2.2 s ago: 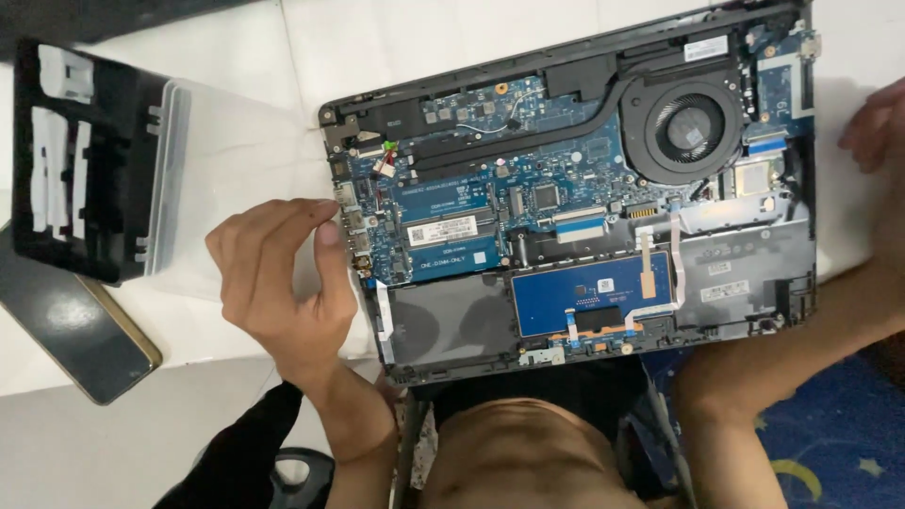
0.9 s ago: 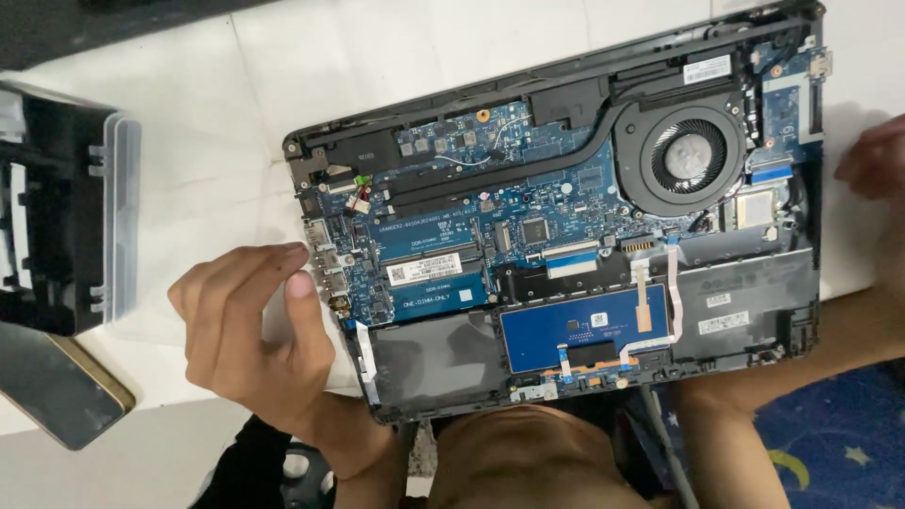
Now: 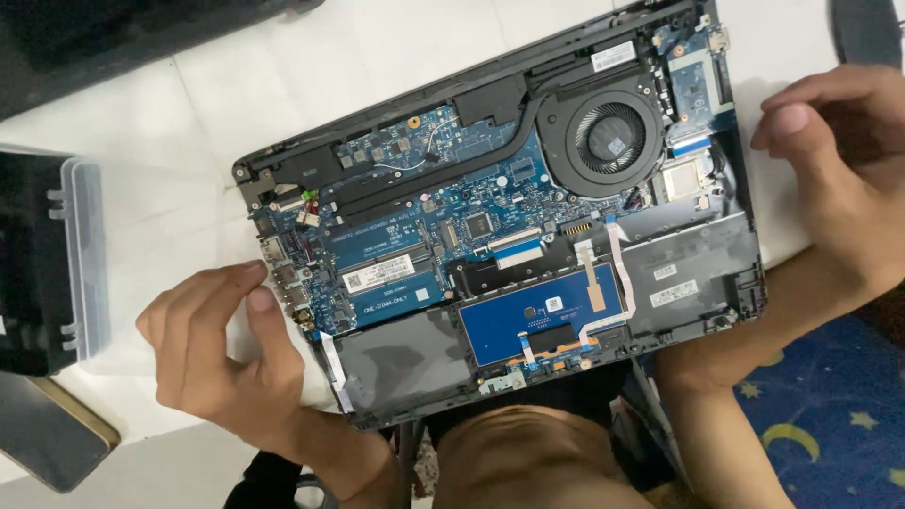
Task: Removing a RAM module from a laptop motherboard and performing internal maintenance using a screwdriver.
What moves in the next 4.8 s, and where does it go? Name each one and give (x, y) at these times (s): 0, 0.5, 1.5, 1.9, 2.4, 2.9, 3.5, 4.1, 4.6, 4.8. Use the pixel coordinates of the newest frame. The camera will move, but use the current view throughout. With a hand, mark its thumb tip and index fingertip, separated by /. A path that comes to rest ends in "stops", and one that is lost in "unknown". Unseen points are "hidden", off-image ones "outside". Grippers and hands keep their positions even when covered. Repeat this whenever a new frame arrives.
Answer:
left hand: (248, 282)/(258, 280) (252, 284)/(259, 277) (331, 352)/(299, 262) (348, 343)/(319, 269) (357, 228)/(339, 166) (291, 148)/(279, 134) (301, 162)/(292, 156) (297, 167)/(291, 157) (323, 211)/(309, 151) (330, 211)/(315, 149)
right hand: (775, 104)/(776, 102) (762, 115)/(772, 105) (729, 150)/(739, 150) (716, 156)/(728, 150) (712, 161)/(721, 152) (715, 159)/(721, 154) (742, 152)/(723, 162) (774, 181)/(771, 168) (709, 274)/(744, 204) (718, 280)/(746, 219)

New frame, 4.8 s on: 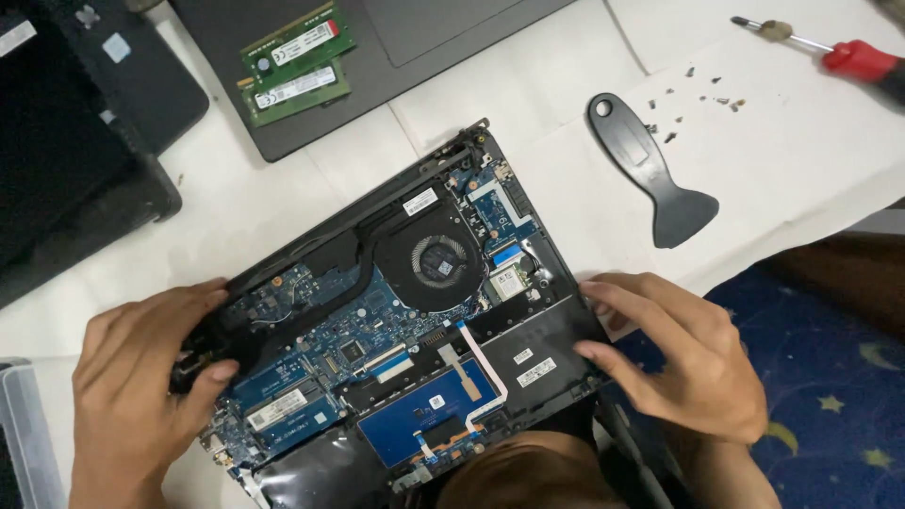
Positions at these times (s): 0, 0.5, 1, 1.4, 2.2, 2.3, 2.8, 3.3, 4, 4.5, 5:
black plastic scraper: (648, 173) (648, 173) (648, 173) (648, 173) (648, 173) (648, 173) (648, 173) (648, 173) (626, 192) (626, 189) hidden
left hand: (229, 359)/(217, 299) (244, 356)/(230, 299) (250, 352)/(233, 297) (253, 349)/(234, 296) (251, 346)/(235, 294) (253, 345)/(234, 292) (253, 348)/(221, 301) (241, 366)/(210, 314) (244, 355)/(221, 305) (246, 348)/(233, 293) (257, 348)/(241, 292)
right hand: (579, 347)/(587, 291) (771, 137)/(765, 109) (714, 85)/(699, 67) (676, 214)/(712, 156) (814, 94)/(796, 92) (749, 98)/(750, 98) unknown

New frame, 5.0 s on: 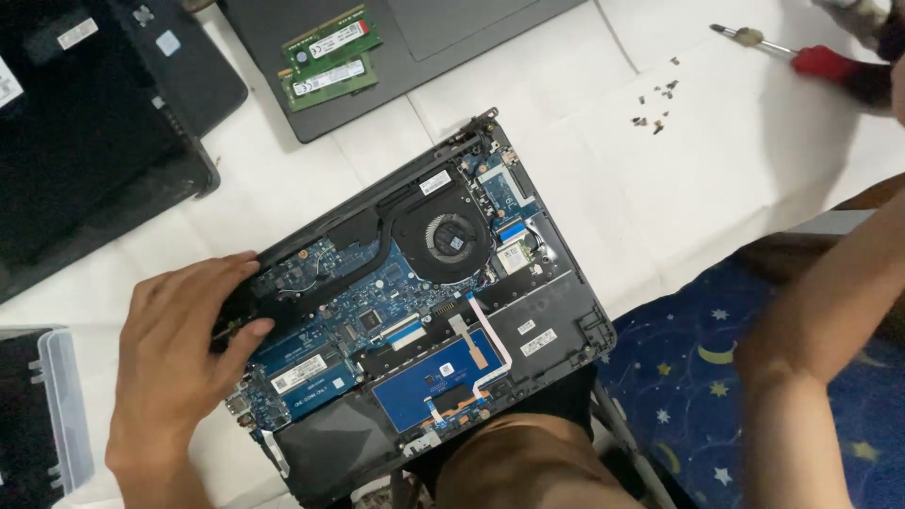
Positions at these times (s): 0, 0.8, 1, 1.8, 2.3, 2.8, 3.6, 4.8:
open laptop with exposed motherboard: (403, 308) (396, 312) (387, 341) (384, 345) (381, 344) stops
left hand: (267, 316)/(252, 265) (264, 333)/(247, 263) (242, 329)/(233, 275) (277, 262)/(251, 227) (271, 274)/(244, 236) (274, 270)/(247, 238) stops
right hand: (861, 38)/(861, 19) (540, 287)/(553, 232) (531, 309)/(538, 259) (450, 155)/(449, 164) (449, 154)/(476, 175) (450, 153)/(468, 181) (457, 153)/(470, 182) (481, 196)/(463, 182)

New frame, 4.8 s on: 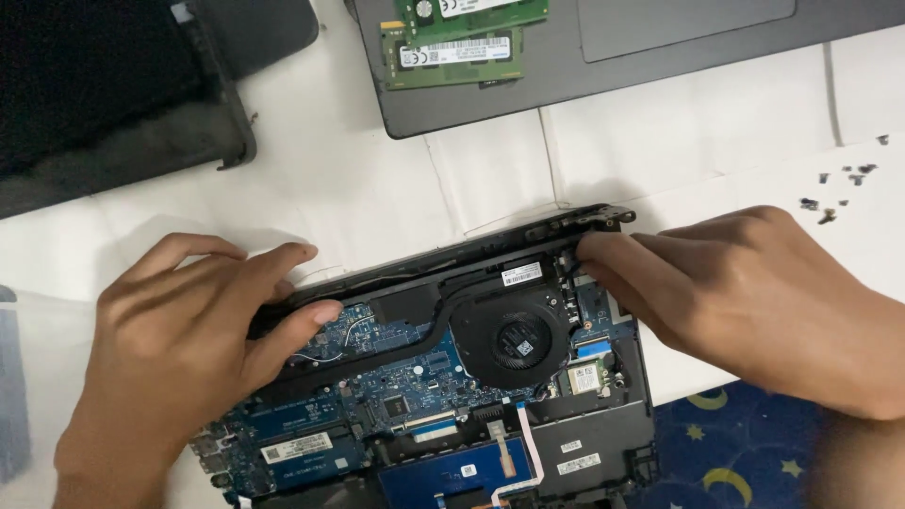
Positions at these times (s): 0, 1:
open laptop with exposed motherboard: (431, 393) (437, 431)
left hand: (336, 309)/(302, 258) (332, 316)/(306, 276)
right hand: (617, 276)/(602, 254) (646, 133)/(639, 124)

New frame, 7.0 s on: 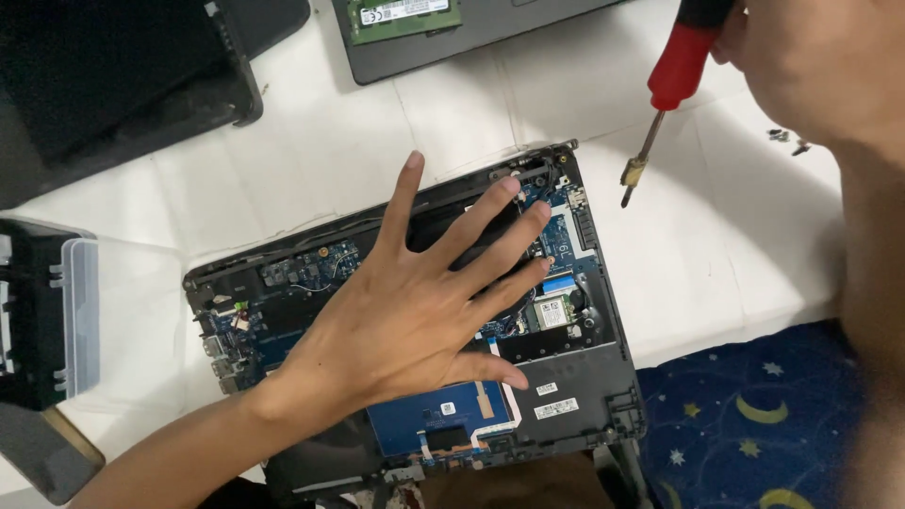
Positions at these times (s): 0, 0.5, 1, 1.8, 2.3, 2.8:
red and black screwdriver: hidden hidden (718, 104) (692, 126) (713, 110) (713, 110)
left hand: (527, 392)/(555, 256) (476, 384)/(500, 221) (321, 250)/(279, 189) (332, 279)/(276, 190) (261, 226)/(196, 151) (158, 394)/(93, 309)

